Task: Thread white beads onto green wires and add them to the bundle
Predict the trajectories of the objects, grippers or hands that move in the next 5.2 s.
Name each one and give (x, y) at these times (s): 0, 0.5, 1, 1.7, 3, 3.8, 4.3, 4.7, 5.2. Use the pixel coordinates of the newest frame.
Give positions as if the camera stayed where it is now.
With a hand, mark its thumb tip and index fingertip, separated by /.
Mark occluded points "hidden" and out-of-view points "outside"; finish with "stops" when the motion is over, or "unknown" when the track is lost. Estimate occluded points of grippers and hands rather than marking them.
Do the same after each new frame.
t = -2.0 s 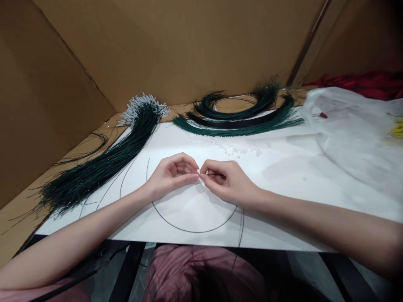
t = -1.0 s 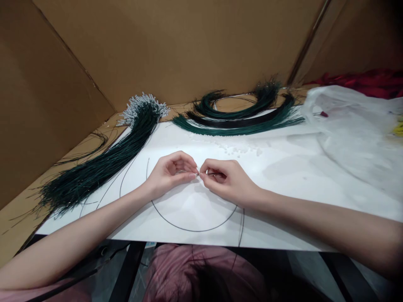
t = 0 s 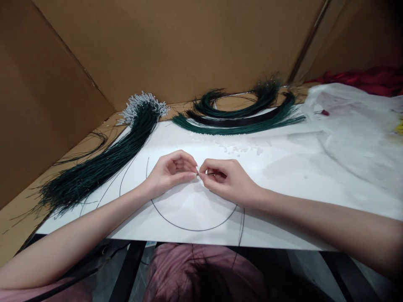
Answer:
left hand: (197, 178)/(194, 167) (197, 178)/(194, 166) (197, 178)/(195, 167) (197, 175)/(196, 168) (196, 175)/(197, 166) (177, 148)/(178, 145) (179, 146)/(177, 147) (193, 170)/(189, 162) (195, 173)/(192, 163)

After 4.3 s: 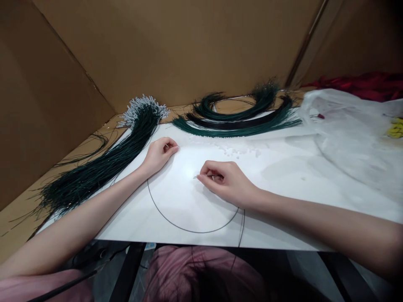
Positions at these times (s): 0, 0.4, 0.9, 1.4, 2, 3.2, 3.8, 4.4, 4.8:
left hand: (179, 148)/(177, 149) (194, 171)/(190, 164) (196, 175)/(193, 165) (196, 175)/(192, 165) (196, 174)/(192, 164) (197, 173)/(193, 164) (196, 174)/(193, 164) stops

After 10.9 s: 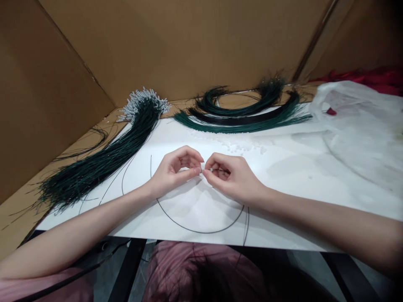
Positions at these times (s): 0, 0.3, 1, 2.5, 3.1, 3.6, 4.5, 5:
left hand: (202, 171)/(202, 163) (202, 171)/(202, 162) (193, 139)/(194, 136) (197, 175)/(195, 164) (197, 175)/(194, 164) (198, 175)/(195, 164) (202, 174)/(201, 167) (201, 173)/(203, 166)

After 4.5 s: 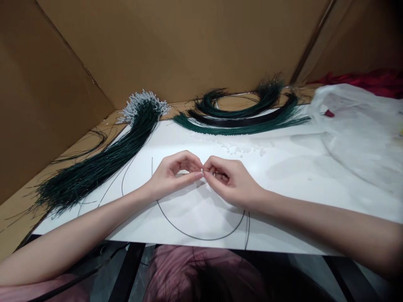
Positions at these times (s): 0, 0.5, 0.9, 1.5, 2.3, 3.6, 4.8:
left hand: (202, 176)/(201, 169) (200, 176)/(202, 169) (199, 176)/(202, 169) (198, 139)/(197, 138) (196, 176)/(192, 167) (199, 177)/(195, 162) (200, 178)/(197, 161)

